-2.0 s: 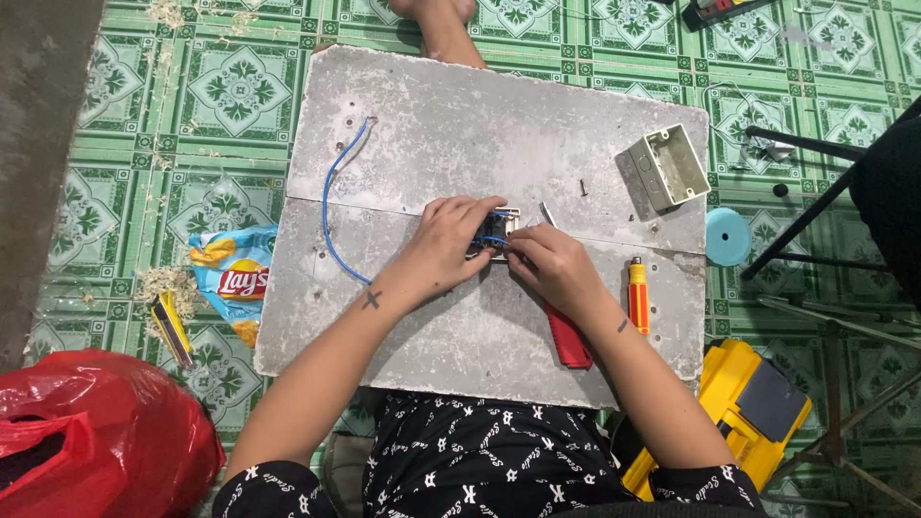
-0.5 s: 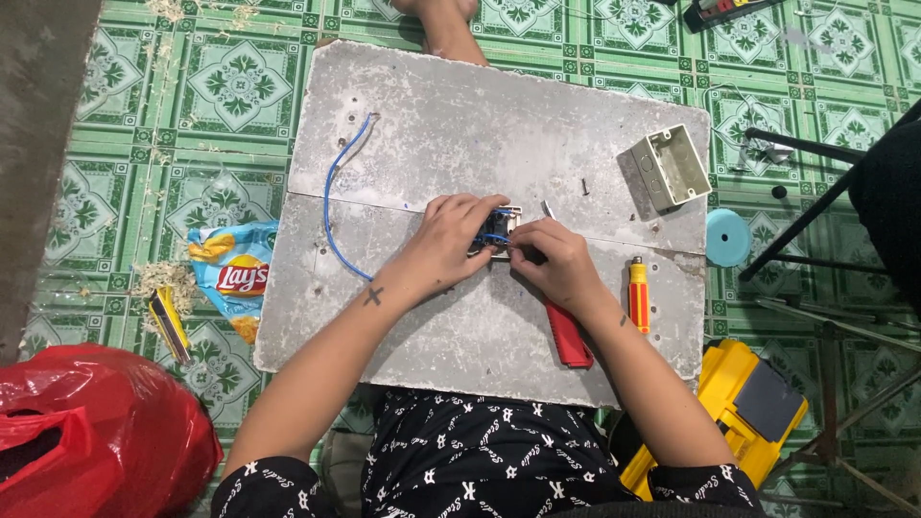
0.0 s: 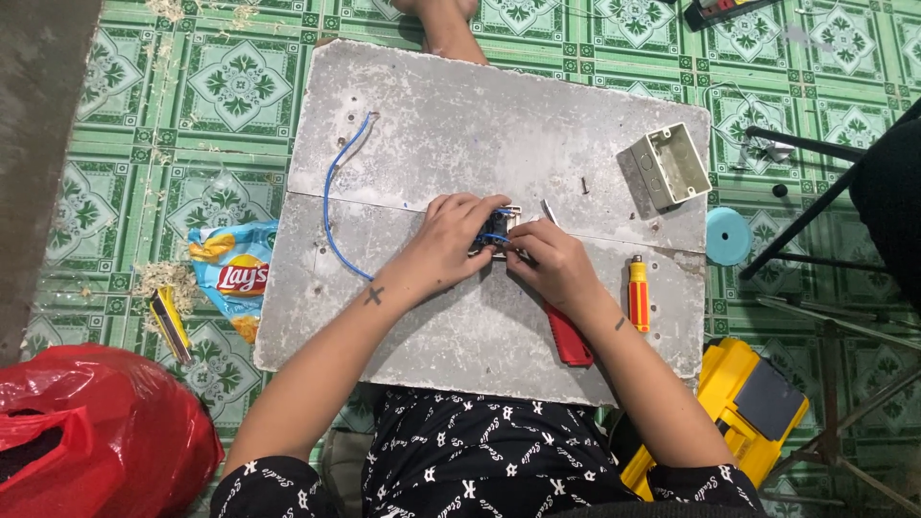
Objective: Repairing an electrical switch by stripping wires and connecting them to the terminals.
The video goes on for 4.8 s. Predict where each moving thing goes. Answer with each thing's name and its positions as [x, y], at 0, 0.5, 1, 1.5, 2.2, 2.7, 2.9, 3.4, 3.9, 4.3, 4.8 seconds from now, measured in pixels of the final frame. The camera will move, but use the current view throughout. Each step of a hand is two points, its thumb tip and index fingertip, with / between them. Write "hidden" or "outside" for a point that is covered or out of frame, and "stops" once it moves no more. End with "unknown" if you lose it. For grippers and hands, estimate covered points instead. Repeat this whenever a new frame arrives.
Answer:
metal screwdriver shaft: [550, 214] [550, 214] [550, 214] [550, 214] [550, 214] [550, 214] [550, 214] [550, 214] [550, 214] [572, 238] [596, 251]
right hand: [508, 251]/[511, 249] [509, 250]/[512, 245] [510, 250]/[511, 244] [509, 251]/[510, 244] [510, 251]/[513, 244] [511, 251]/[513, 246] [510, 252]/[512, 247] [509, 253]/[509, 246] [543, 239]/[534, 232] [569, 271]/[575, 232] [595, 268]/[594, 253]

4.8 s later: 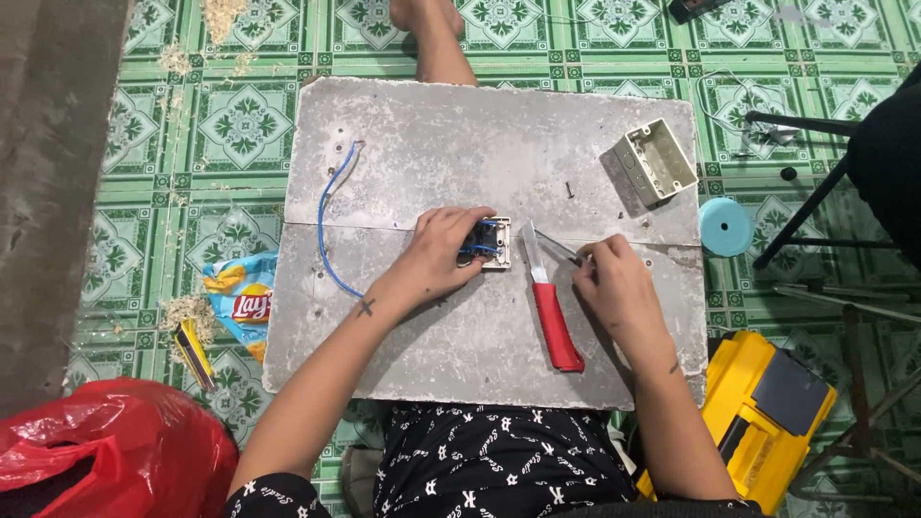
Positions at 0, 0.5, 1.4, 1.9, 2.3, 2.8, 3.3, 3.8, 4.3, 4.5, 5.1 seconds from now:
metal screwdriver shaft: [566, 252] [579, 190] [513, 222] [511, 225] [504, 238] [501, 242] [501, 242] [502, 244] [501, 248] stops
right hand: [588, 269]/[586, 255] [573, 203]/[560, 187] [507, 230]/[500, 211] [504, 232]/[497, 214] [494, 241]/[503, 231] [497, 241]/[500, 243] [502, 242]/[503, 240] [502, 242]/[499, 237] [504, 242]/[498, 243] [492, 243]/[500, 245] [492, 249]/[502, 250]

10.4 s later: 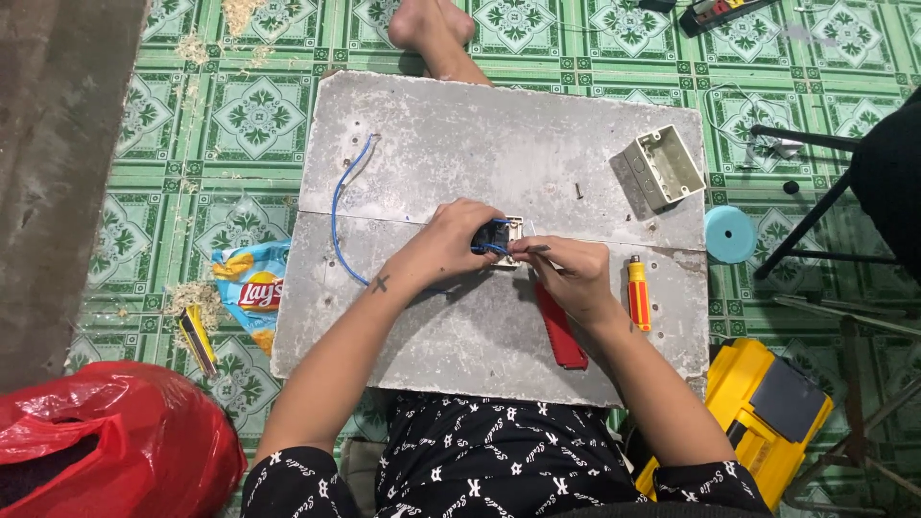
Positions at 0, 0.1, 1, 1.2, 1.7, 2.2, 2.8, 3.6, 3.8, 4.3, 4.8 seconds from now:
metal screwdriver shaft: [530, 250] [532, 248] [589, 219] [572, 206] [549, 225] [537, 203] stops
left hand: [492, 258]/[500, 217] [492, 259]/[499, 218] [490, 261]/[499, 221] [488, 261]/[498, 217] [489, 263]/[499, 209] [481, 263]/[492, 211] [467, 262]/[490, 210] [466, 236]/[490, 199] [467, 241]/[495, 207] [477, 255]/[498, 202] [484, 256]/[504, 203]
right hand: [518, 248]/[514, 257] [518, 246]/[517, 255] [572, 211]/[574, 213] [558, 212]/[565, 204] [549, 231]/[550, 219] [506, 263]/[505, 215] [507, 263]/[507, 201] [523, 239]/[509, 215] [508, 245]/[501, 229] [505, 251]/[505, 237] [515, 241]/[514, 229]

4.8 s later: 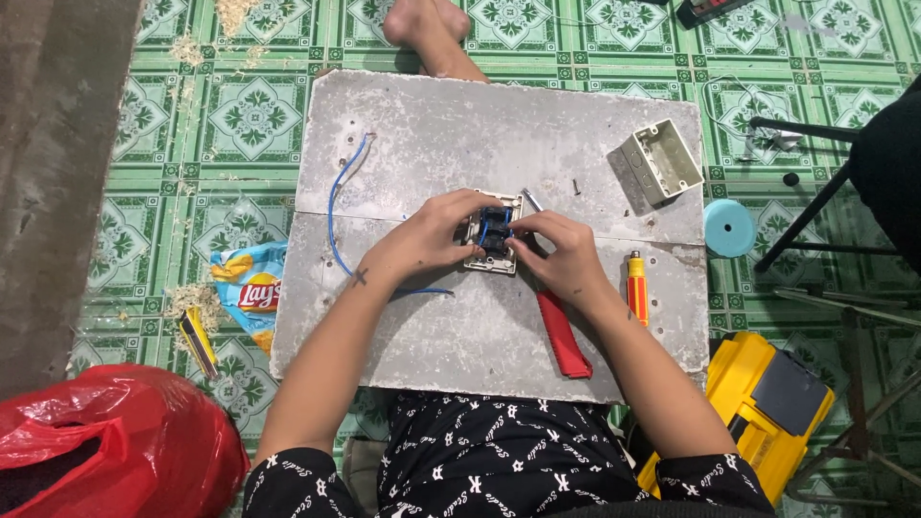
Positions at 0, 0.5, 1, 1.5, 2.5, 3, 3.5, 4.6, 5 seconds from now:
left hand: [483, 255]/[502, 202] [484, 256]/[499, 214] [484, 257]/[495, 227] [485, 260]/[496, 227] [494, 231]/[492, 229] [495, 227]/[500, 211] [500, 223]/[500, 221] [485, 249]/[494, 238] [490, 247]/[494, 230]
right hand: [514, 240]/[512, 227] [515, 237]/[514, 223] [514, 240]/[515, 229] [517, 233]/[514, 223] [512, 223]/[518, 221] [513, 221]/[519, 221] [515, 222]/[519, 221] [507, 238]/[513, 224] [513, 233]/[512, 216]

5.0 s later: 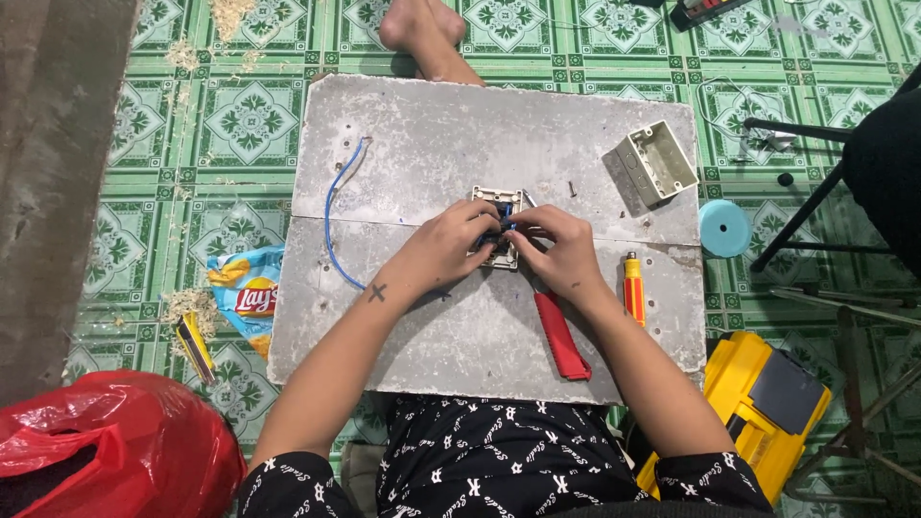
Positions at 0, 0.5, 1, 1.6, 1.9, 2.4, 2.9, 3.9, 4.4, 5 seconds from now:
white electrical switch with blue wires: [497, 227] [495, 228] [496, 227] [496, 227] [497, 229] [498, 232] [495, 231] [477, 204] stops
metal screwdriver shaft: [530, 200] [530, 200] [530, 200] [530, 200] [530, 200] [530, 200] [547, 225] [531, 231] stops
left hand: [489, 249]/[493, 232] [488, 248]/[492, 234] [486, 250]/[490, 236] [487, 250]/[490, 238] [489, 251]/[493, 238] [490, 254]/[499, 227] [492, 252]/[507, 213] [486, 225]/[491, 185] stops
right hand: [512, 235]/[511, 217] [516, 237]/[520, 222] [513, 237]/[512, 225] [517, 245]/[513, 242] [518, 249]/[514, 245] [525, 252]/[518, 244] [553, 241]/[548, 224] [544, 241]/[536, 226] [538, 240]/[532, 226] [539, 235]/[540, 229]

